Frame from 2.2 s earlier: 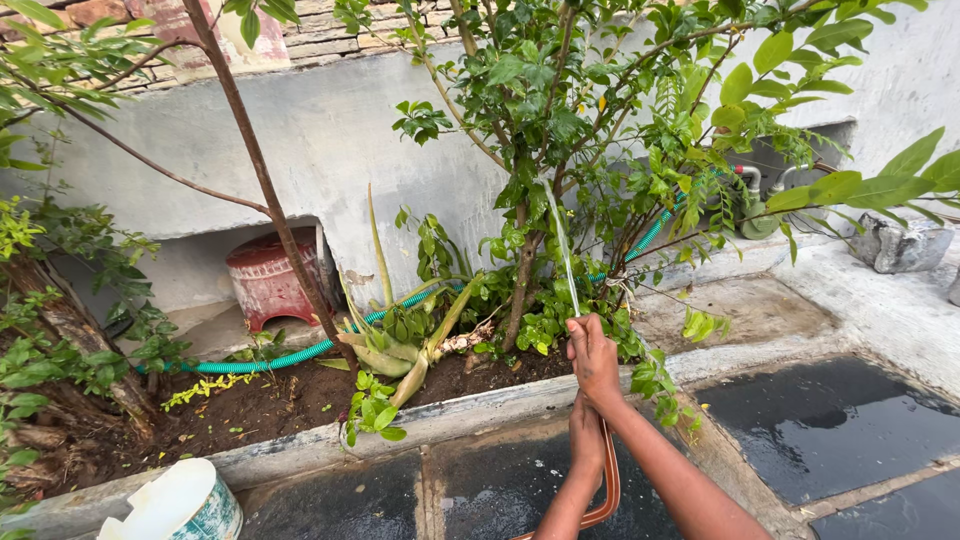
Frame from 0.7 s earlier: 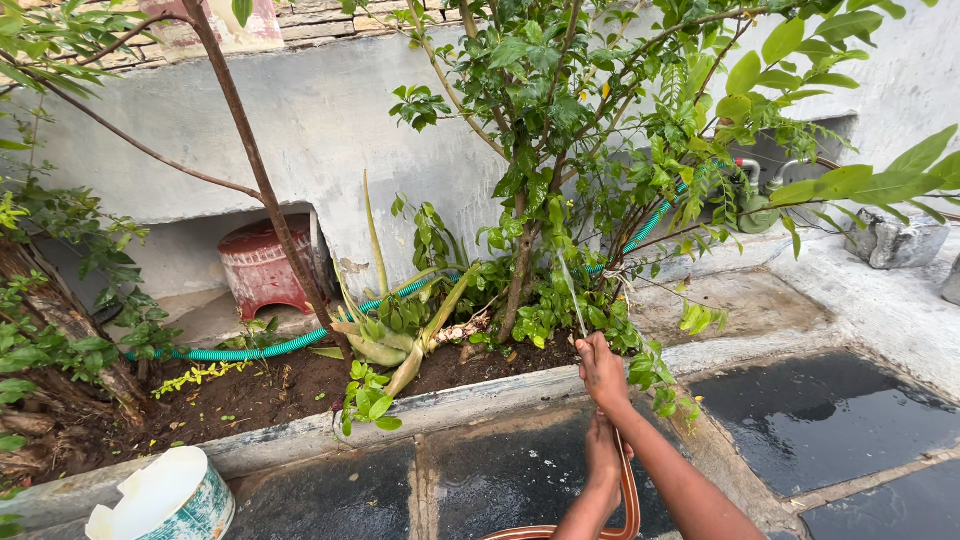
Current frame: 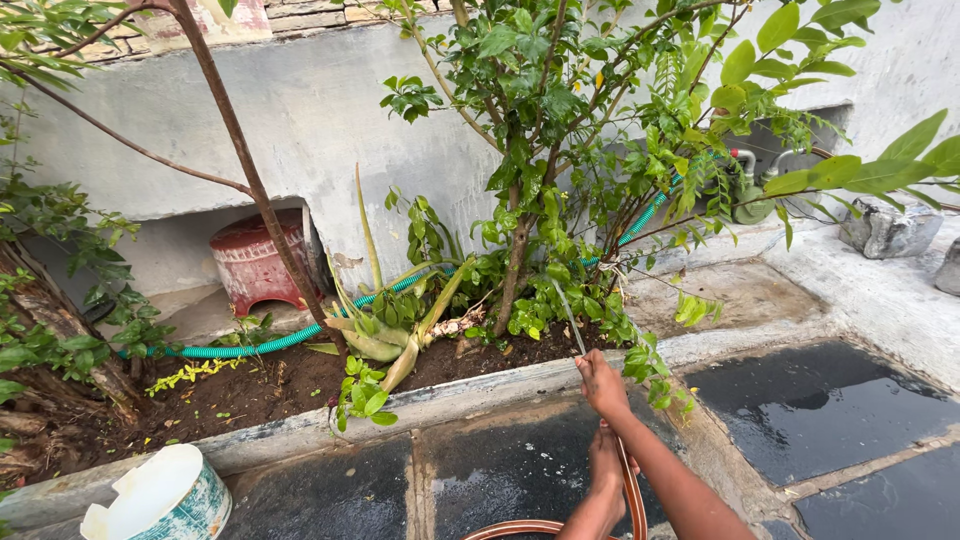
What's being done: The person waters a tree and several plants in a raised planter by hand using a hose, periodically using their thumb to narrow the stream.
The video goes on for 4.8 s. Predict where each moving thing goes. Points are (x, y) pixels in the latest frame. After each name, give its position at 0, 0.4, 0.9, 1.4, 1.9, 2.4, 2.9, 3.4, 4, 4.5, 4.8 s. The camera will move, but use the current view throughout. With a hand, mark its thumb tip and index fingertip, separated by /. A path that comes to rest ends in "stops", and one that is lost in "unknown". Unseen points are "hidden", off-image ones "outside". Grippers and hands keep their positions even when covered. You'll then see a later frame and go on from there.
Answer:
orange garden hose: (631, 489) (637, 495) (636, 493) (636, 470) (623, 474) (617, 471) (614, 467) (607, 457) (600, 443) (594, 431) (593, 428)
left hand: (604, 424)/(624, 434) (611, 434)/(629, 442) (607, 423)/(627, 433) (602, 405)/(611, 403) (600, 362)/(563, 338) (599, 361)/(559, 330) (603, 358)/(563, 324) (599, 349)/(559, 311) (595, 344)/(543, 298) (602, 354)/(552, 298) (607, 352)/(559, 299)
right hand: (578, 358)/(585, 366) (583, 367)/(589, 375) (582, 355)/(588, 364) (590, 344)/(594, 351) (571, 346)/(575, 355) (564, 340)/(570, 348) (569, 334)/(574, 340) (564, 322)/(569, 328) (552, 306)/(557, 313) (561, 287)/(563, 294) (570, 280)/(570, 290)

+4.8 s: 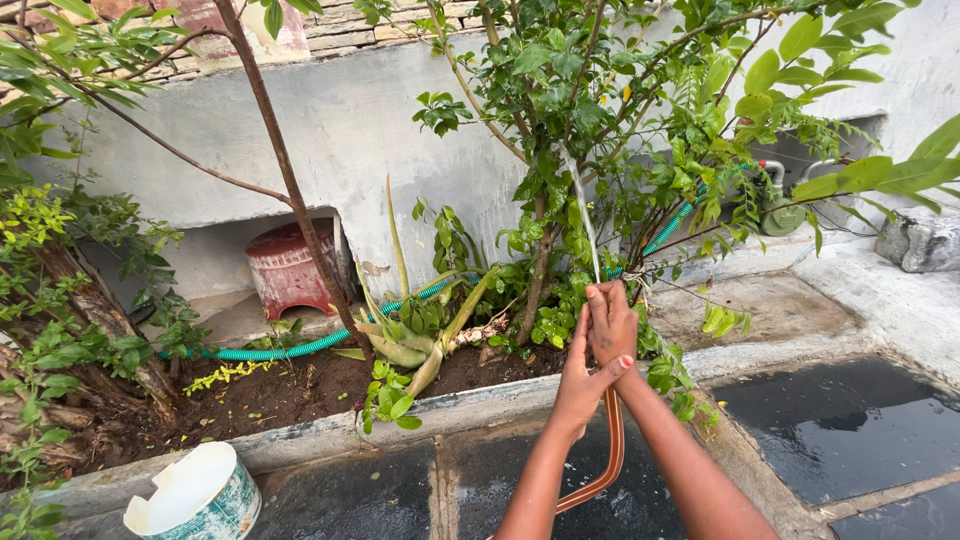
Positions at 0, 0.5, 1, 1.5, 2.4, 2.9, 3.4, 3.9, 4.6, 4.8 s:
orange garden hose: (617, 435) (622, 424) (631, 430) (652, 433) (640, 437) (642, 438) (623, 462) (607, 457) (588, 454) (584, 454)
left hand: (631, 359)/(583, 307) (641, 362)/(603, 312) (653, 368)/(620, 324) (689, 371)/(655, 321) (645, 374)/(614, 337) (638, 375)/(606, 343) (629, 378)/(567, 330) (610, 376)/(551, 336) (589, 379)/(531, 347) (586, 380)/(527, 347)
right hand: (594, 287)/(594, 298) (608, 270)/(609, 284) (627, 281)/(627, 292) (665, 283)/(664, 296) (620, 302)/(620, 312) (611, 313)/(613, 323) (577, 329)/(581, 336) (561, 341)/(566, 346) (542, 348)/(547, 353) (539, 349)/(546, 353)

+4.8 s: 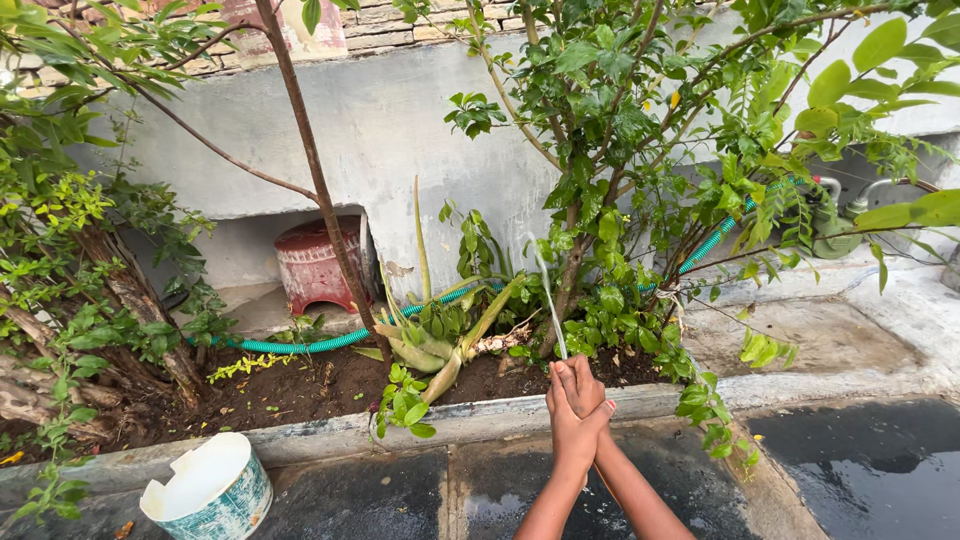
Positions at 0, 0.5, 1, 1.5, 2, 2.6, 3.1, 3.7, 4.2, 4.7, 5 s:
orange garden hose: (605, 483) (607, 487) (599, 487) (585, 487) (584, 482) (583, 477) (589, 479) (580, 482) (585, 488) (592, 491) (593, 493)
left hand: (611, 404)/(549, 363) (613, 407)/(552, 369) (603, 405)/(544, 372) (582, 402)/(523, 369) (584, 397)/(518, 361) (582, 395)/(517, 360) (589, 397)/(522, 362) (579, 398)/(514, 362) (586, 406)/(521, 372) stops
right hand: (561, 365)/(569, 370) (564, 369)/(571, 375) (555, 370)/(563, 376) (536, 370)/(545, 375) (536, 362)/(541, 366) (533, 361)/(537, 366) (538, 363)/(545, 367) (531, 363)/(536, 367) (535, 368)/(540, 374) stops

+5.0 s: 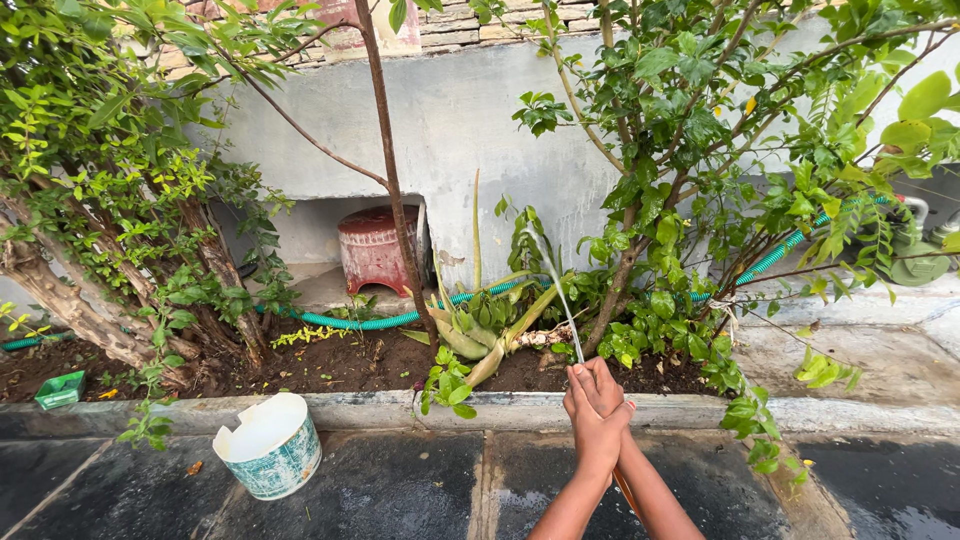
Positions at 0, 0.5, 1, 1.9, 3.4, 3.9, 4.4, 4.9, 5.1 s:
left hand: (629, 406)/(566, 368) (631, 410)/(567, 378) (630, 411)/(568, 383) (622, 409)/(556, 396) (610, 407)/(546, 391) (616, 408)/(552, 390) (613, 405)/(548, 388) (619, 407)/(559, 389) (625, 408)/(565, 386)
right hand: (579, 366)/(583, 372) (574, 371)/(583, 378) (572, 374)/(581, 382) (557, 384)/(566, 388) (550, 384)/(559, 388) (554, 384)/(565, 387) (555, 384)/(565, 388) (562, 383)/(570, 387) (568, 383)/(578, 386)

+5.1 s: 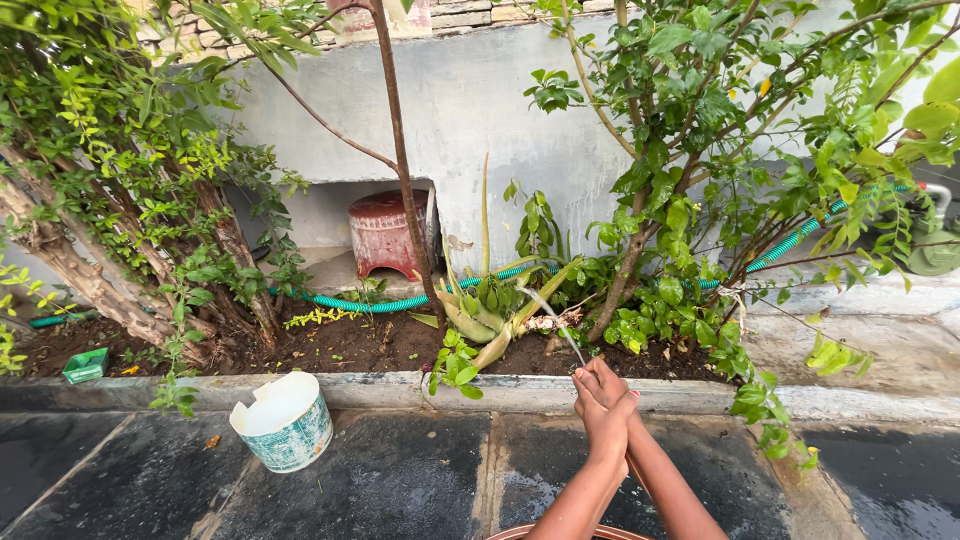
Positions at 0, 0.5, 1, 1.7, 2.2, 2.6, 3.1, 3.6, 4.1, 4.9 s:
orange garden hose: (634, 472) (649, 483) (651, 485) (652, 486) (644, 491) (672, 511) (694, 493) (739, 490) (755, 511) (709, 519)
left hand: (634, 394)/(573, 372) (651, 399)/(596, 364) (656, 400)/(599, 365) (658, 399)/(601, 361) (653, 412)/(595, 372) (679, 425)/(614, 369) (661, 384)/(635, 366) (727, 445)/(752, 467) (757, 474)/(772, 475) (694, 489)/(706, 486)
right hand: (576, 369)/(587, 372) (599, 359)/(607, 366) (603, 358)/(612, 366) (606, 356)/(615, 362) (601, 364)/(608, 370) (618, 376)/(622, 375) (650, 353)/(651, 358) (687, 335)/(689, 347) (740, 358)/(733, 366) (689, 362)/(689, 376)

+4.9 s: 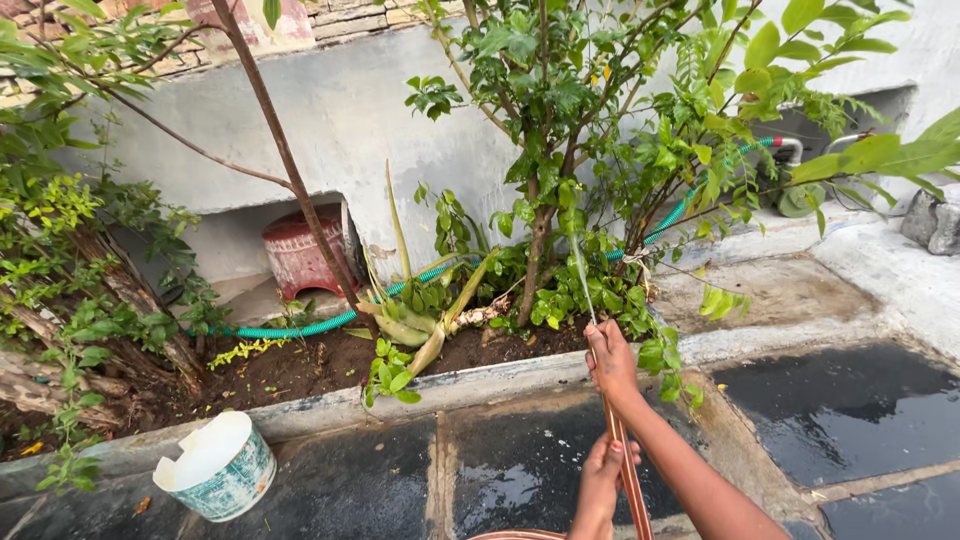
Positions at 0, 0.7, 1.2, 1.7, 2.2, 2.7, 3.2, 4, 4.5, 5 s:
orange garden hose: (626, 465) (643, 486) (637, 483) (632, 484) (633, 482) (631, 482) stops
left hand: (613, 441)/(626, 436) (667, 418)/(598, 376) (644, 425)/(584, 379) (637, 432)/(580, 387) (635, 430)/(578, 386) (631, 431)/(572, 389) stops
right hand: (589, 329)/(592, 341) (602, 328)/(603, 342) (583, 338)/(585, 347) (577, 343)/(580, 349) (571, 345)/(575, 354) (563, 345)/(567, 351) (567, 345)/(570, 353) (572, 347)/(575, 358) stops

